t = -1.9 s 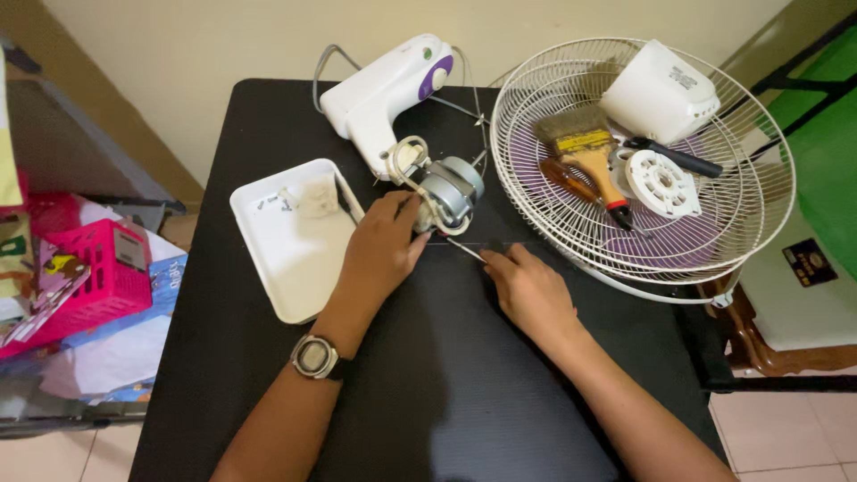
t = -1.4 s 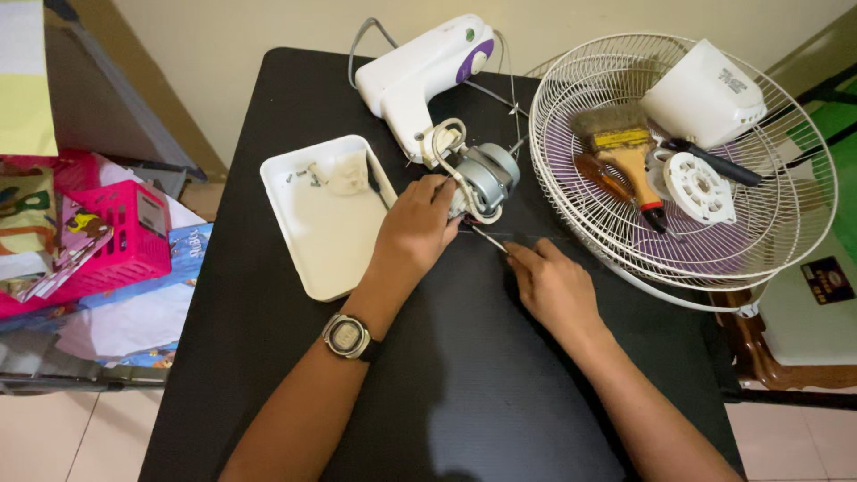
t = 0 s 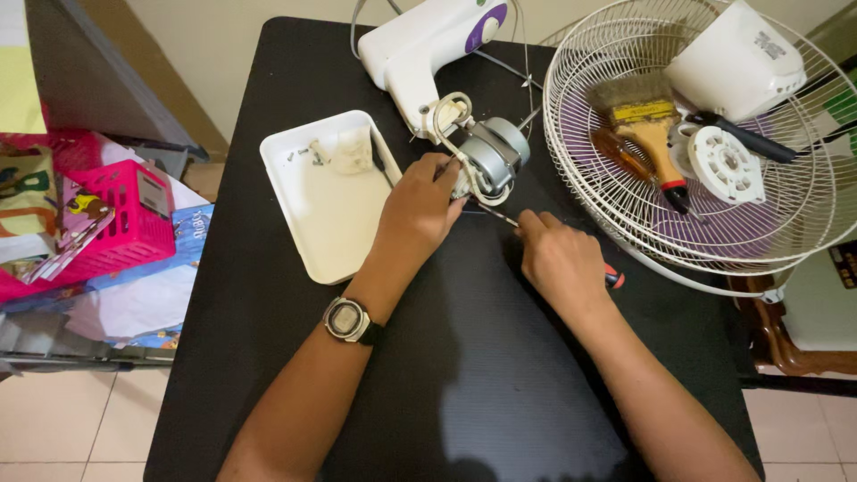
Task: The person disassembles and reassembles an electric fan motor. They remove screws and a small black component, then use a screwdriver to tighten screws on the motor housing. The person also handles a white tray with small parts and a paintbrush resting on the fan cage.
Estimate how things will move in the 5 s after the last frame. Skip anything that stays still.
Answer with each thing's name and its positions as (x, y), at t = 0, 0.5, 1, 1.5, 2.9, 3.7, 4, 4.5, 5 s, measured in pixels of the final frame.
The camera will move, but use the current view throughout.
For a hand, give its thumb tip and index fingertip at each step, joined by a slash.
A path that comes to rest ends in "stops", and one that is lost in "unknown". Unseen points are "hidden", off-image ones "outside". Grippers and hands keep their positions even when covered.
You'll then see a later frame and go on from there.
red and black screwdriver: (522, 228) (510, 235) (529, 238) (524, 249) (533, 250) (531, 251) (528, 250) (528, 253) (517, 249)
right hand: (522, 231)/(531, 231) (509, 241)/(516, 244) (515, 248)/(534, 215) (525, 261)/(538, 247) (530, 258)/(543, 245) (529, 259)/(543, 246) (527, 263)/(540, 242) (521, 271)/(541, 253) (520, 258)/(519, 266)

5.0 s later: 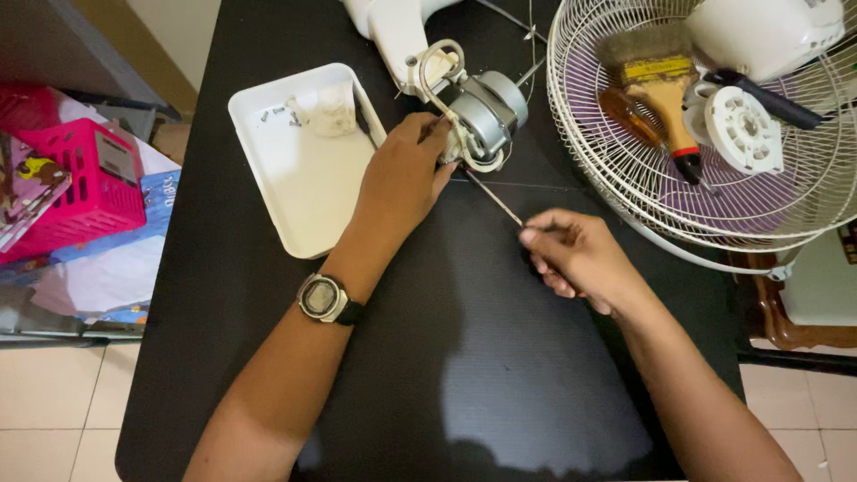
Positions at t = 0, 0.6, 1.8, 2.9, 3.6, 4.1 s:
red and black screwdriver: (522, 225) (525, 222) (492, 191) (528, 216) (505, 202) (519, 198)
right hand: (525, 234)/(524, 242) (524, 230)/(523, 243) (495, 198)/(503, 210) (485, 187)/(495, 190) (492, 198)/(491, 194) (500, 199)/(517, 183)

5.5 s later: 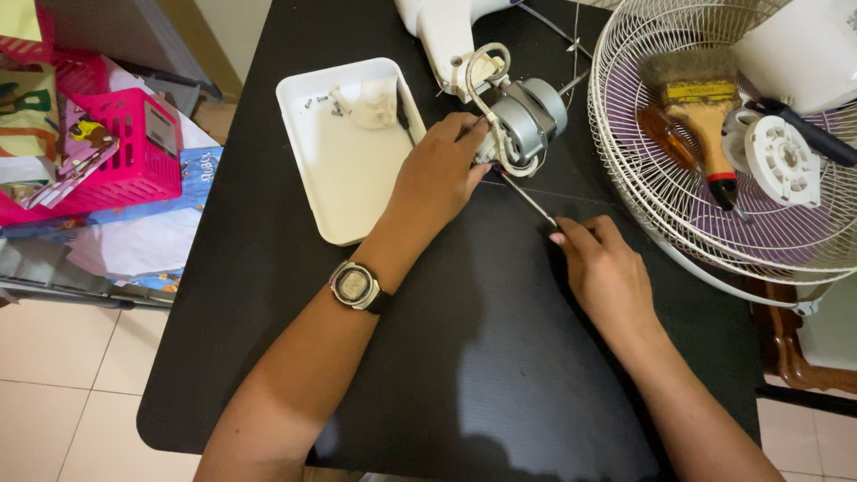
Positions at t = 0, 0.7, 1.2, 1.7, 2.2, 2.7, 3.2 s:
red and black screwdriver: (556, 225) (555, 225) (553, 223) (548, 230) (548, 231) (551, 239) (532, 208)
right hand: (557, 241)/(560, 223) (557, 241)/(562, 221) (554, 238)/(560, 220) (541, 238)/(544, 222) (543, 245)/(545, 223) (553, 228)/(533, 240) (537, 217)/(543, 220)

